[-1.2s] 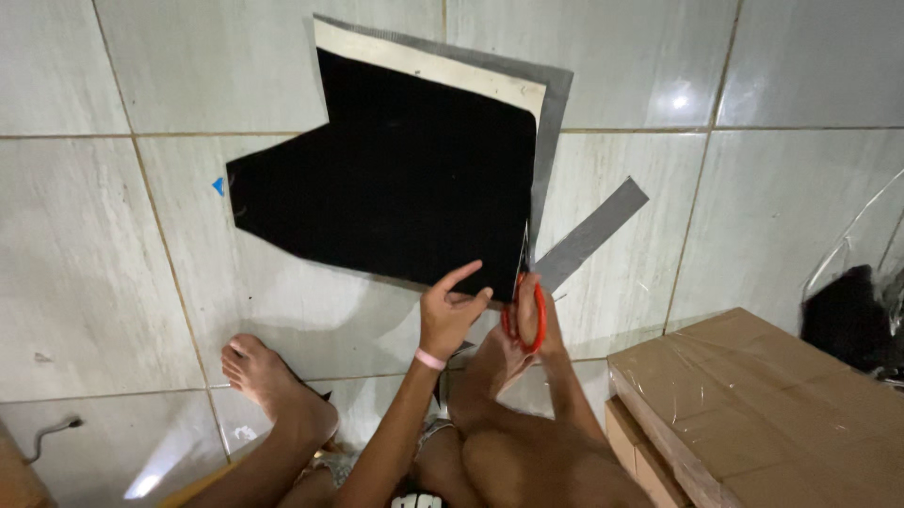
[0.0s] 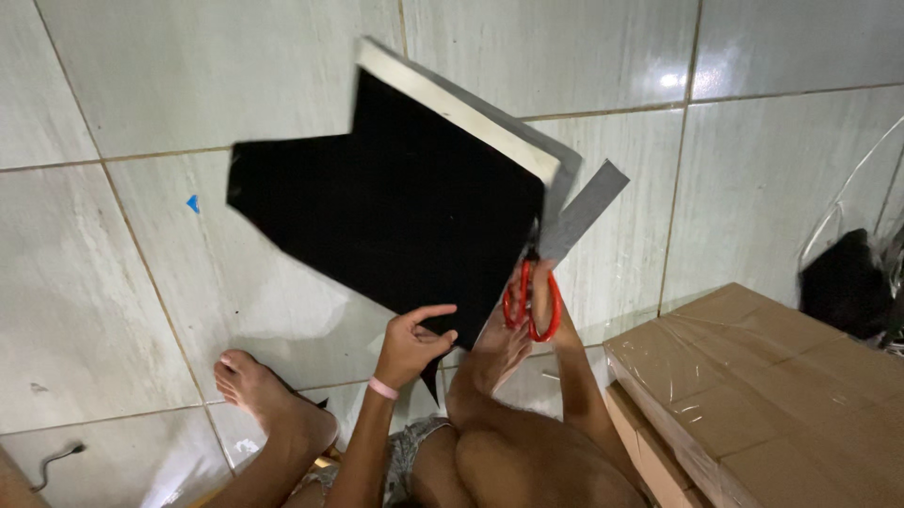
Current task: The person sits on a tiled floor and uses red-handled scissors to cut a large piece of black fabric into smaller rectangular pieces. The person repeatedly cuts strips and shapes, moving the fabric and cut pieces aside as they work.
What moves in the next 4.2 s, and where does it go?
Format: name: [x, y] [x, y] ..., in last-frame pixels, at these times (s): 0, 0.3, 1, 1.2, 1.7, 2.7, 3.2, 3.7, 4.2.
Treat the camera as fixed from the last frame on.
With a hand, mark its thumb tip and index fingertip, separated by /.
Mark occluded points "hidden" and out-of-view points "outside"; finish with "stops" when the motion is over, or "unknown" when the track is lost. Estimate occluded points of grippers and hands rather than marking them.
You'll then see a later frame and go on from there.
red-handled scissors: [533, 268] [535, 271] [528, 277] [532, 272] [520, 289] [520, 264] [517, 255] [512, 253] [521, 244]
large black fabric piece: [395, 205] [400, 208] [381, 166] [399, 129] [398, 148] [410, 162] [407, 166] [401, 173] [410, 180]
left hand: [456, 335]/[455, 308] [458, 343]/[459, 316] [388, 315]/[390, 286] [377, 297]/[349, 277] [472, 251]/[466, 232] [457, 275]/[457, 258] [447, 289]/[447, 272] [441, 300]/[441, 283] [442, 309]/[444, 293]
right hand: [543, 261]/[518, 293] [550, 259]/[518, 288] [531, 275]/[522, 307] [531, 275]/[519, 307] [527, 283]/[504, 313] [526, 262]/[504, 295] [523, 255]/[504, 293] [517, 250]/[504, 294] [526, 239]/[503, 274]

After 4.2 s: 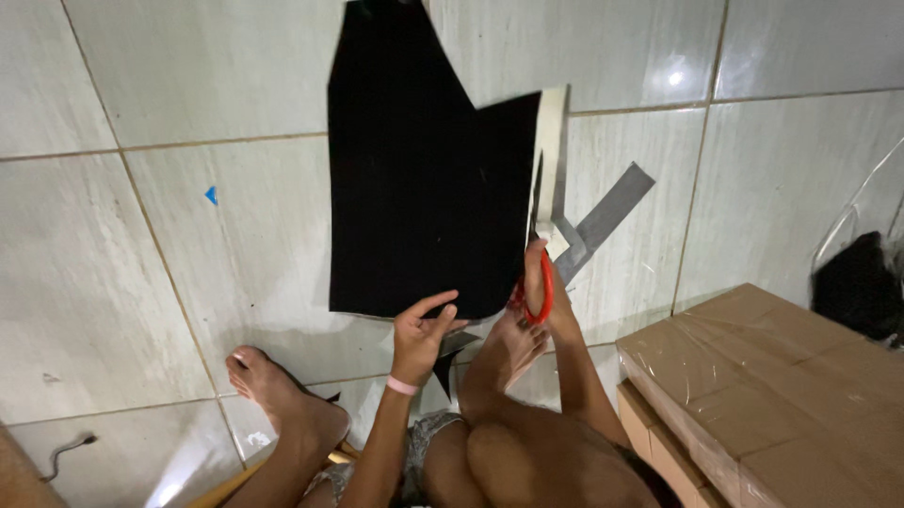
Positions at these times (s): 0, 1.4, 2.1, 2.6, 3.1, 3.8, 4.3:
red-handled scissors: [534, 243] [541, 222] [561, 211] [558, 213] [599, 257] [611, 228] [615, 213]
large black fabric piece: [424, 176] [429, 178] [441, 187] [446, 188] [362, 152] outside outside
left hand: [453, 306]/[455, 291] [448, 311]/[451, 300] [453, 321]/[461, 315] [454, 320]/[461, 313] [372, 267]/[368, 259] [278, 25]/outside outside
right hand: [540, 238]/[514, 273] [550, 214]/[527, 257] [569, 200]/[541, 248] [561, 208]/[544, 243] [569, 259]/[591, 267] [574, 241]/[608, 245] [583, 226]/[597, 215]

